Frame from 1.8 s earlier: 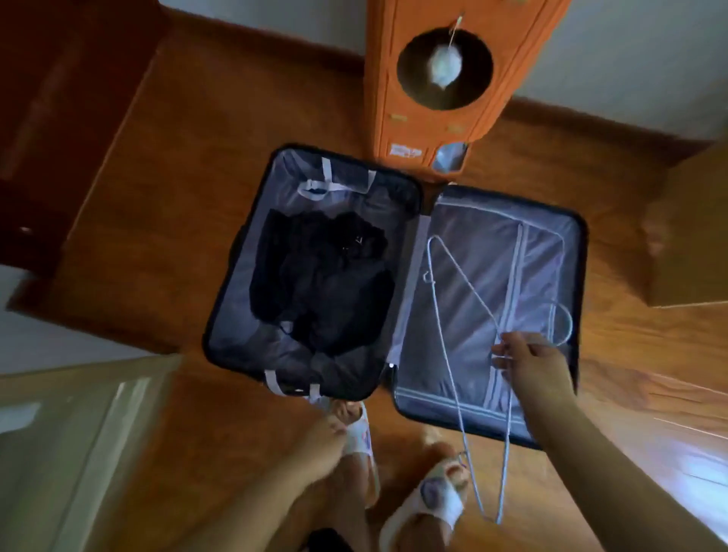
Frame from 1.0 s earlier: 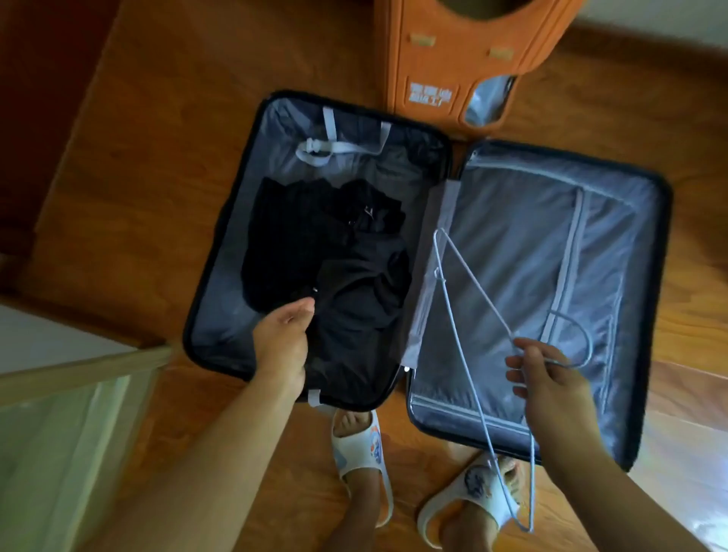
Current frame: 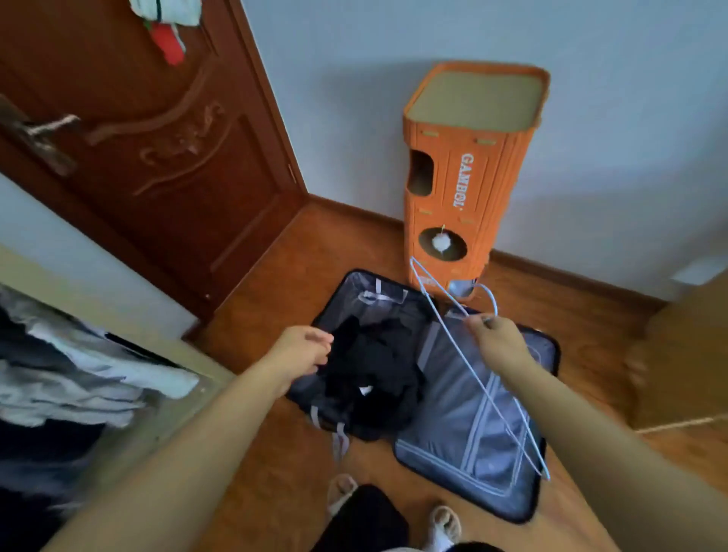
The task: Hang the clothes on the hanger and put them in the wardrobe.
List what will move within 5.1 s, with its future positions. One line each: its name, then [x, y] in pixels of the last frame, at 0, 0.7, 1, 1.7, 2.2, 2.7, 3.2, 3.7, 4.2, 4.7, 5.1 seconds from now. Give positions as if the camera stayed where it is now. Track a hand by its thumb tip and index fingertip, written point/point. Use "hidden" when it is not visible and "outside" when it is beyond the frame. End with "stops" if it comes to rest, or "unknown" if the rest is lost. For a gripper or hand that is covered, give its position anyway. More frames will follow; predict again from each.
light blue wire hanger: [475, 353] [430, 398] [443, 399] [458, 394] [473, 250] [457, 211] [577, 170] outside [714, 342] [649, 308] [519, 292]
black RECTANGLE long-sleeve shirt: [375, 376] [375, 376] [383, 367] [385, 329] [396, 153] [388, 228] [424, 260] [437, 298] [432, 377] [360, 370] [423, 391]
left hand: [323, 356]/[332, 348] [395, 371]/[394, 376] [390, 373]/[386, 382] [354, 303]/[365, 304] outside outside [424, 306]/[412, 287] [340, 200]/[346, 227] [384, 191]/[395, 196] [391, 186]/[398, 187] [528, 155]/[504, 186]
right hand: [469, 322]/[468, 343] [436, 396]/[428, 394] [449, 394]/[440, 393] [464, 397]/[452, 396] [429, 220]/[443, 213] [430, 122]/[422, 124] [486, 18]/[485, 32] [727, 68]/[709, 74] [655, 248]/[645, 255] [675, 243]/[692, 297] [520, 223]/[547, 271]

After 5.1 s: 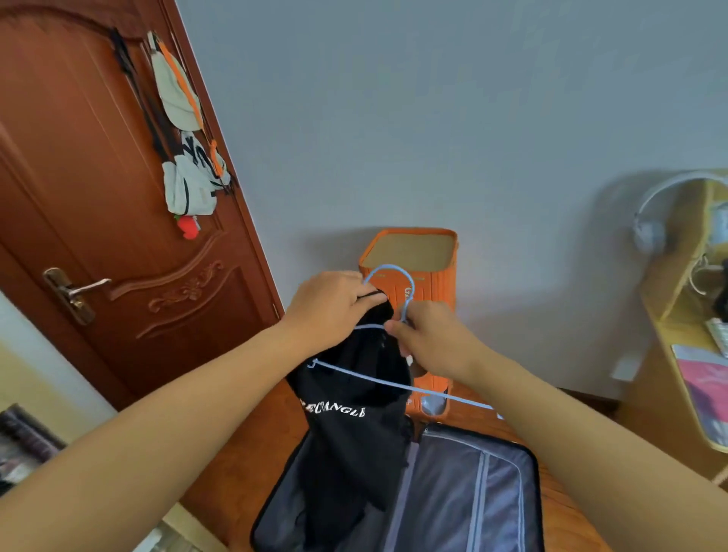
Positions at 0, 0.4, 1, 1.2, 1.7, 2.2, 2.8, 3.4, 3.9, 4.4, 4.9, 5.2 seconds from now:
light blue wire hanger: [392, 359] [455, 333] [424, 341] [430, 321] [395, 264] [282, 278] [275, 290] [302, 295] [331, 259] [304, 285] [277, 277] [190, 265]
black RECTANGLE long-sleeve shirt: [350, 432] [395, 413] [363, 423] [345, 406] [303, 410] [315, 425] [320, 430] [314, 443] [309, 407] [321, 417] [297, 425] [228, 423]
left hand: [383, 291]/[380, 305] [379, 261]/[375, 268] [430, 270]/[410, 284] [416, 276]/[411, 257] [326, 225]/[310, 235] [196, 269]/[202, 250] [194, 285]/[191, 276] [232, 276]/[235, 283] [152, 285]/[163, 305] [239, 282]/[231, 299] [202, 267]/[199, 273] [96, 258]/[102, 261]
right hand: [388, 322]/[401, 345] [433, 304]/[450, 324] [435, 303]/[442, 334] [461, 280]/[453, 301] [357, 406]/[344, 355] [478, 332]/[438, 333] [476, 328]/[436, 329] [383, 290]/[398, 301] [418, 242]/[419, 248] [395, 257]/[380, 268] [386, 318]/[393, 254] [373, 322]/[361, 312]

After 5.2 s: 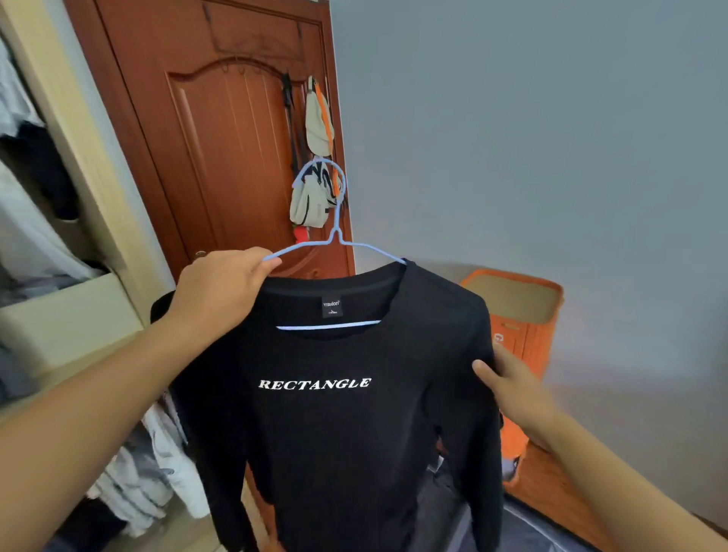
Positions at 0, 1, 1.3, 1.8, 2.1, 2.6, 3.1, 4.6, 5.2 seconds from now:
light blue wire hanger: [332, 273] [55, 221] outside outside outside outside outside outside outside
black RECTANGLE long-sleeve shirt: [336, 415] [105, 346] outside outside outside outside outside outside outside
left hand: [274, 255]/[273, 257] outside outside outside outside outside outside outside outside
right hand: [474, 359]/[463, 348] [38, 265]/[18, 241] outside outside outside outside outside outside outside

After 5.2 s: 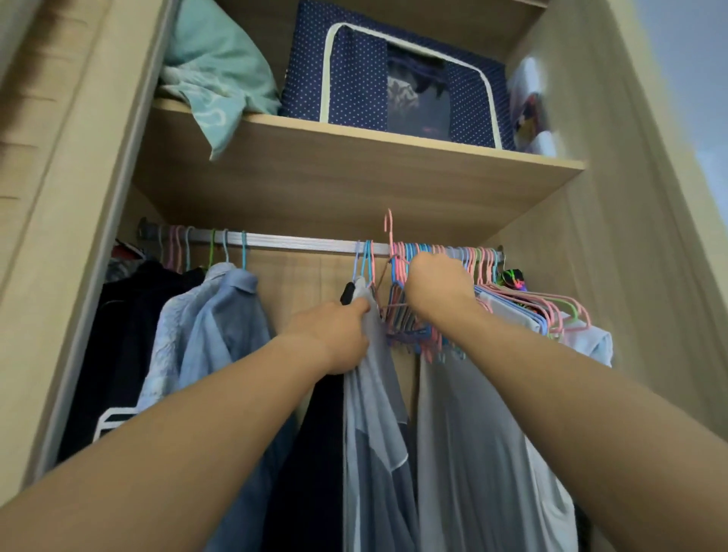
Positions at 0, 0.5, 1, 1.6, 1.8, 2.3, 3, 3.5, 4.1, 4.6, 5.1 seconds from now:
pink wire hanger: [395, 285] [457, 293] [442, 250] [521, 287] [629, 328] hidden hidden hidden hidden hidden hidden
two-tone grey sweatshirt: [375, 427] [405, 509] [357, 449] outside outside hidden hidden hidden hidden hidden hidden
left hand: [360, 328]/[364, 308] [382, 347]/[391, 307] [314, 340]/[330, 314] [405, 397]/[409, 355] [525, 433]/[530, 415] unknown
right hand: [426, 277]/[423, 275] [509, 320]/[510, 330] [506, 259]/[499, 261] [663, 335]/[630, 343] outside unknown

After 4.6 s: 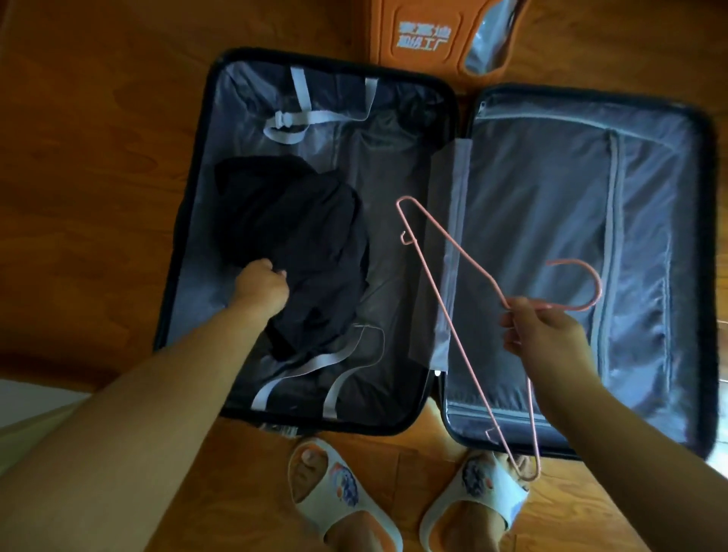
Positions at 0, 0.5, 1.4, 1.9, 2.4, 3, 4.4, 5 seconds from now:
black hoodie with Warnings print: [296, 250] [153, 145] hidden hidden hidden hidden hidden hidden

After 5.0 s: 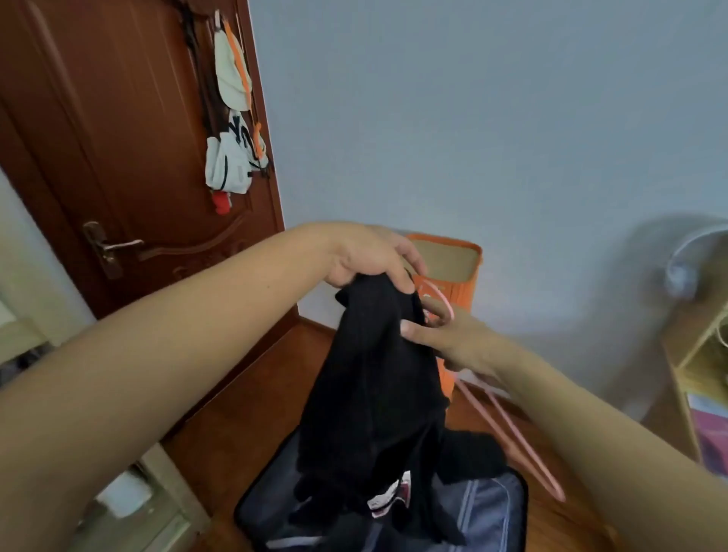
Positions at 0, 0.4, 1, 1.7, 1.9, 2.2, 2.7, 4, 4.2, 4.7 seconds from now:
black hoodie with Warnings print: [375, 410] [365, 411] [392, 395] [395, 423] [355, 451] [316, 449] [359, 426] [375, 389] [365, 372] [363, 392]
pink wire hanger: [478, 381] [450, 356] [485, 324] [561, 405] [568, 420] [515, 393] [420, 377] [452, 283] [456, 251] [336, 283]
left hand: [408, 291]/[426, 277] [362, 417]/[353, 332] [350, 384]/[365, 382] [376, 323]/[388, 328] [395, 342]/[401, 344] [301, 299]/[306, 304] [343, 283]/[353, 293] [418, 230]/[392, 222] [413, 206]/[393, 213] [288, 259]/[271, 268]
right hand: [401, 327]/[400, 315] [438, 245]/[434, 257] [438, 206]/[449, 221] [524, 311]/[531, 333] [522, 352]/[519, 342] [517, 349]/[515, 368] [408, 335]/[410, 358] [497, 241]/[498, 243] [377, 359]/[384, 325] [517, 307]/[506, 308]

